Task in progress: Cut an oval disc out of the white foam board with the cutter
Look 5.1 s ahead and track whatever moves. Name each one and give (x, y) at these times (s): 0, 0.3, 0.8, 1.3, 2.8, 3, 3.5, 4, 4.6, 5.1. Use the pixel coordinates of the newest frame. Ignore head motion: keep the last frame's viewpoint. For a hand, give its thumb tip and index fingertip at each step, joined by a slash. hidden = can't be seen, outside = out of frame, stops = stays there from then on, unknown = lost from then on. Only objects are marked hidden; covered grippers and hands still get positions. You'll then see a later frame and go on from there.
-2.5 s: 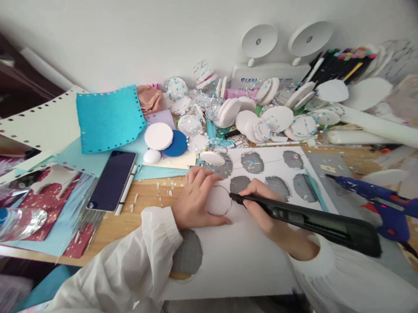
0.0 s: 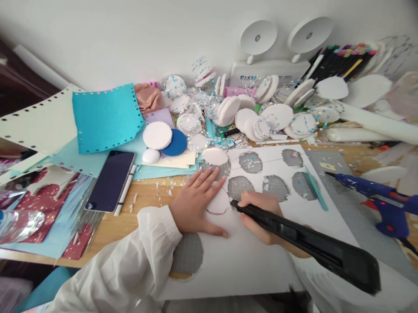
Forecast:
black utility cutter: (306, 240) (310, 238) (323, 189) (323, 186) (320, 188) (323, 188) (310, 210) (261, 207) (294, 207) (291, 195)
white foam board with holes: (245, 239) (245, 239) (245, 239) (245, 239) (246, 232) (246, 229) (245, 224) stops
right hand: (243, 212)/(251, 218) (243, 211)/(250, 214) (263, 185)/(266, 187) (268, 182)/(274, 185) (279, 187)/(278, 184) (282, 188)/(279, 184) (257, 178)/(257, 167) (230, 182)/(231, 177) (247, 179)/(251, 172) (243, 187)/(243, 184)

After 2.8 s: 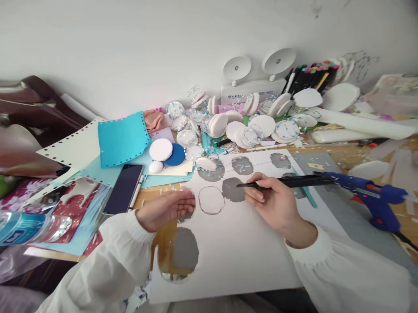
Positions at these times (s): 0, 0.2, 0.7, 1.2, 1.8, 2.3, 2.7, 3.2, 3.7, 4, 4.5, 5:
black utility cutter: (289, 182) (289, 181) (282, 201) (247, 204) (269, 199) (266, 190) (262, 191) (264, 189) (277, 179) (278, 180) (255, 216) (260, 214)
left hand: (194, 192)/(195, 199) (203, 189)/(191, 195) (207, 192)/(189, 196) (206, 192)/(189, 200) (206, 194)/(189, 201) (205, 194)/(186, 203) (206, 194)/(186, 202) (205, 194)/(186, 202) (204, 194)/(187, 202) (205, 193)/(191, 200) (204, 187)/(196, 199) (204, 188)/(206, 194)
right hand: (258, 184)/(257, 182) (258, 184)/(256, 181) (240, 177)/(240, 169) (220, 183)/(221, 180) (232, 179)/(235, 174) (230, 187)/(229, 184) (226, 189)/(225, 186) (229, 188)/(230, 188) (239, 181)/(243, 180) (239, 180)/(240, 178) (218, 206)/(221, 189) (220, 202)/(223, 189)

